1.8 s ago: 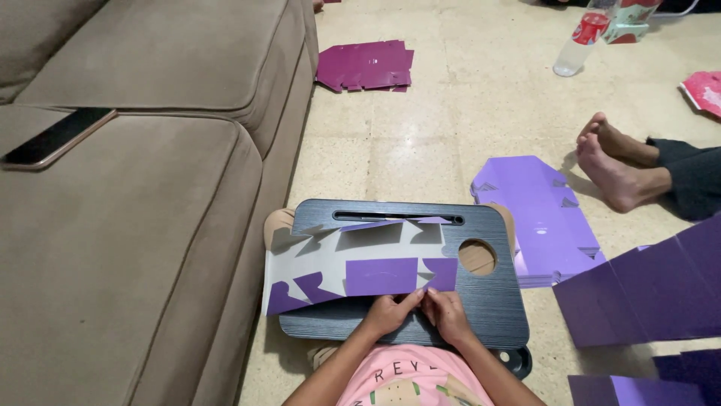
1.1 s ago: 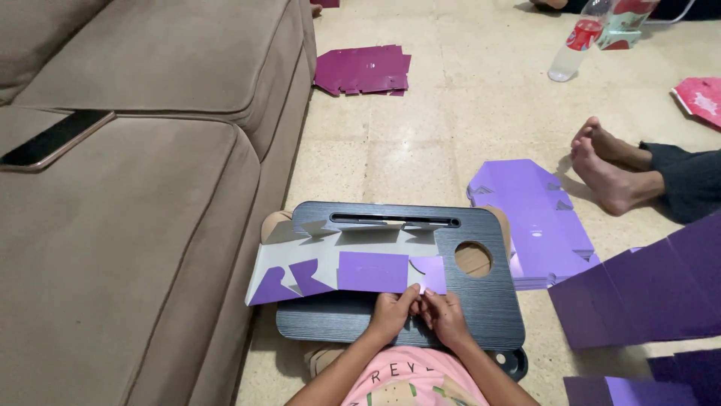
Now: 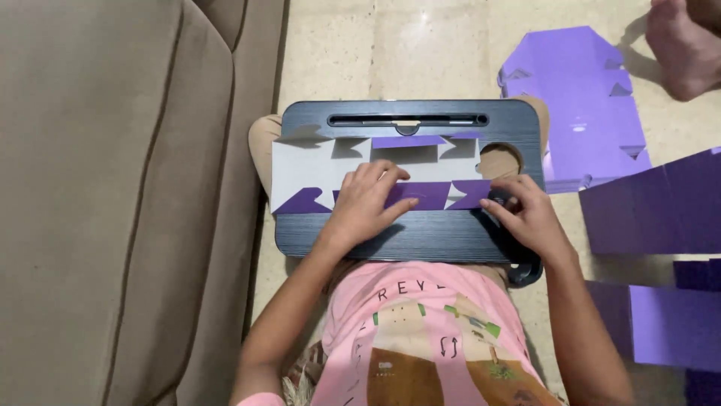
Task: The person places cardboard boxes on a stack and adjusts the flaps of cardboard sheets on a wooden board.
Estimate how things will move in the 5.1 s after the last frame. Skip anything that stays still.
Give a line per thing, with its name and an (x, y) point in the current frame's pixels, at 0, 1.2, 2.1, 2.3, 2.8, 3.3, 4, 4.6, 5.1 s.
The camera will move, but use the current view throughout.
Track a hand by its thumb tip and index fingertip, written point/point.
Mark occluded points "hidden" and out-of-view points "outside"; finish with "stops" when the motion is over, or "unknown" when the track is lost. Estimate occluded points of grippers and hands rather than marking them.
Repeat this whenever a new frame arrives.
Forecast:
purple cardboard box: (377, 175) (406, 190) (423, 171) (427, 134) (417, 126) (403, 148) (395, 166) (404, 163) (389, 168)
left hand: (412, 203)/(406, 180) (431, 173)/(442, 165) (436, 180)/(442, 172) (451, 149)/(450, 150) (406, 123)/(411, 120) (423, 158)/(417, 134) (419, 166)/(406, 127) (435, 175)/(422, 143) (447, 187)/(395, 145)
right hand: (485, 203)/(492, 185) (466, 165)/(475, 135) (478, 180)/(472, 165) (491, 179)/(488, 169) (486, 185)/(486, 180) (486, 222)/(458, 201) (507, 176)/(501, 191) (472, 181)/(465, 196) (476, 175)/(454, 171)

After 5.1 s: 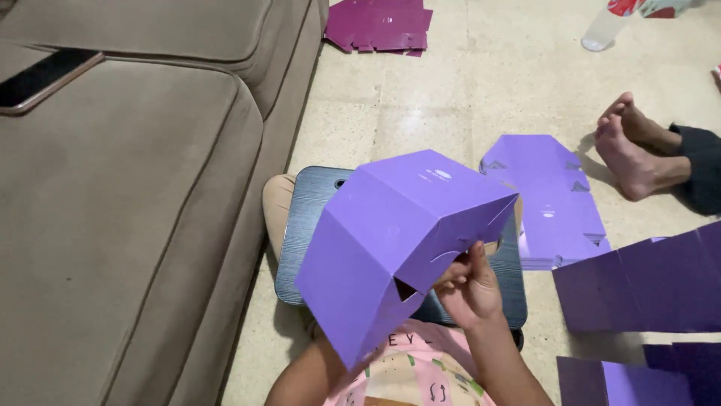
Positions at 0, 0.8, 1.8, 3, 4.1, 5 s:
purple cardboard box: (400, 231) (393, 218) (439, 231) (497, 188) (566, 179) (477, 212)
left hand: (455, 253)/(408, 212) (400, 257)/(402, 251) (379, 260)/(391, 252) (434, 223)/(457, 211) (490, 237)/(498, 185) (439, 227)/(435, 224)
right hand: (477, 246)/(457, 240) (396, 302)/(395, 307) (459, 282)/(470, 257) (500, 217)/(520, 196) (498, 224)/(529, 218) (478, 260)/(490, 246)

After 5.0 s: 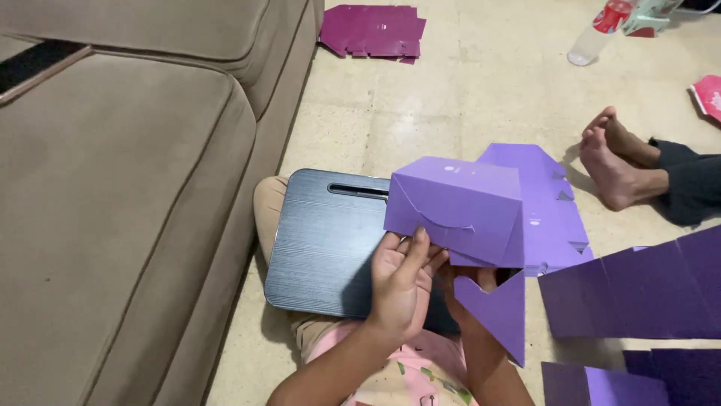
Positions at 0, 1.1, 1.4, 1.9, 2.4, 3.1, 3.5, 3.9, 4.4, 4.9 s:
purple cardboard box: (462, 220) (440, 231) (445, 237) (447, 241) (475, 247) (423, 258) (421, 259) (422, 262) stops
left hand: (424, 235)/(420, 232) (400, 265)/(397, 256) (410, 275)/(405, 263) (427, 279)/(426, 260) (428, 331)/(426, 334) (382, 237)/(385, 225) (383, 235)/(386, 223) (390, 241)/(390, 228) (391, 243)/(390, 230) (389, 270)/(393, 241)
right hand: (463, 267)/(474, 253) (512, 301)/(492, 321) (470, 296)/(466, 306) (457, 276)/(473, 263) (464, 218)/(463, 225) (455, 267)/(464, 264) (482, 257)/(480, 251) (479, 262)/(479, 258) (474, 264)/(477, 259) (469, 274)/(477, 268)

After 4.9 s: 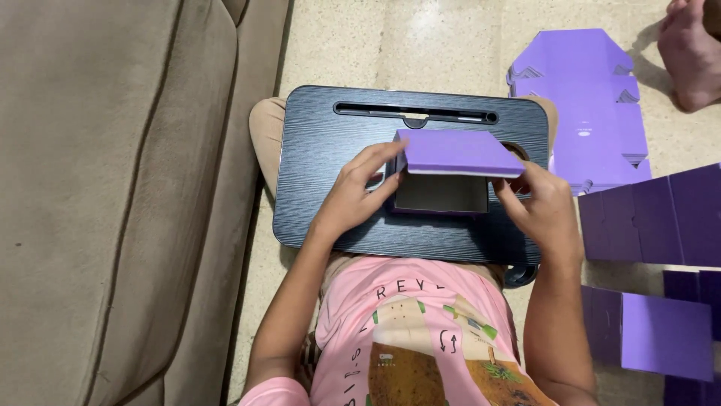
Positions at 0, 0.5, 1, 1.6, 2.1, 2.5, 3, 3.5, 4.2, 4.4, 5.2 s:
purple cardboard box: (446, 169) (446, 166) (444, 166) (441, 168) (441, 168) (441, 171) (448, 169) (458, 183) outside outside outside
left hand: (402, 177)/(406, 142) (398, 207)/(405, 172) (398, 207)/(407, 198) (393, 209)/(403, 202) (397, 212)/(402, 207) (396, 155)/(401, 137) (402, 136)/(408, 120) (423, 181)/(409, 153) (529, 264)/(526, 207) (447, 182)/(435, 159) (417, 178)/(406, 155)
right hand: (497, 178)/(507, 171) (528, 184)/(522, 170) (499, 203)/(498, 195) (489, 209)/(488, 199) (485, 207)/(486, 194) (504, 191)/(501, 175) (468, 196)/(483, 138) (459, 213)/(480, 118) (667, 340)/(713, 207) (718, 357)/outside (685, 340)/outside

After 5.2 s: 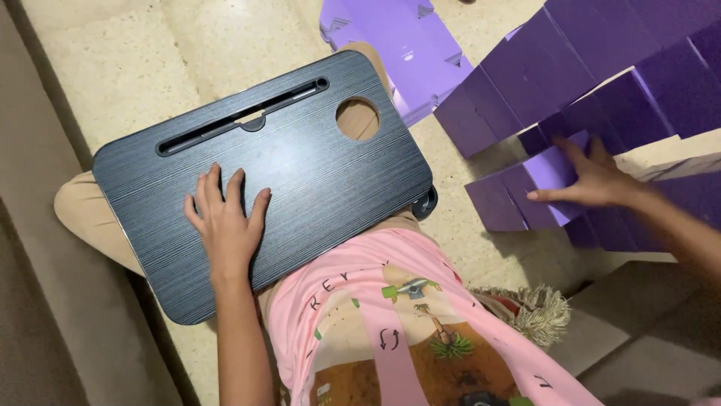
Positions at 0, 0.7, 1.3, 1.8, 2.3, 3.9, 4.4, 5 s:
purple cardboard box: (560, 180) (553, 184) (548, 198) (559, 236) stops
purple and white cardboard sheet: (400, 47) (400, 47) (400, 47) (400, 47) (392, 54) (298, 152) (278, 198) (270, 197)
left hand: (265, 192)/(243, 174) (264, 192)/(241, 174) (261, 193)/(238, 174) (263, 197)/(238, 179) (256, 198)/(231, 181) (117, 233)/(169, 178) (137, 268)/(120, 259) (312, 153)/(276, 122)
right hand: (534, 198)/(556, 137) (534, 199)/(558, 139) (524, 211)/(537, 147) (389, 97)/(399, 84) (385, 111)/(381, 85) (457, 63)/(414, 74) (347, 110)/(345, 112) (331, 110)/(336, 97)

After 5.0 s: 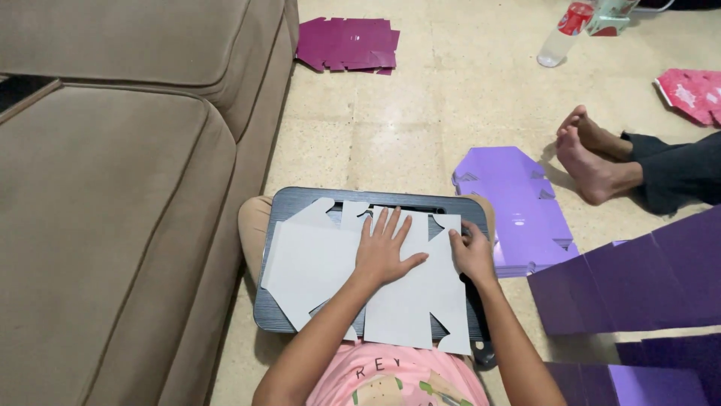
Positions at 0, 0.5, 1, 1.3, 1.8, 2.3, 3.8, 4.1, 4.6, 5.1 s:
purple and white cardboard sheet: (370, 273) (372, 273) (370, 274) (370, 273) (354, 272) (352, 270) (413, 226) (416, 226) (421, 229) (405, 248)
left hand: (428, 253)/(410, 221) (430, 253)/(410, 221) (423, 254)/(413, 228) (423, 284)/(409, 249) (421, 282)/(408, 250) (424, 282)/(410, 258) (368, 274)/(356, 276) (330, 295)/(324, 290) (382, 284)/(395, 304) (369, 300)/(381, 327)
right hand: (452, 231)/(460, 224) (458, 233)/(465, 226) (456, 234)/(462, 228) (460, 232)/(461, 229) (435, 249)/(435, 239) (425, 250)/(433, 246) (451, 247)/(453, 233) (455, 249)/(461, 226) (445, 270)/(444, 254) (419, 295)/(409, 304)

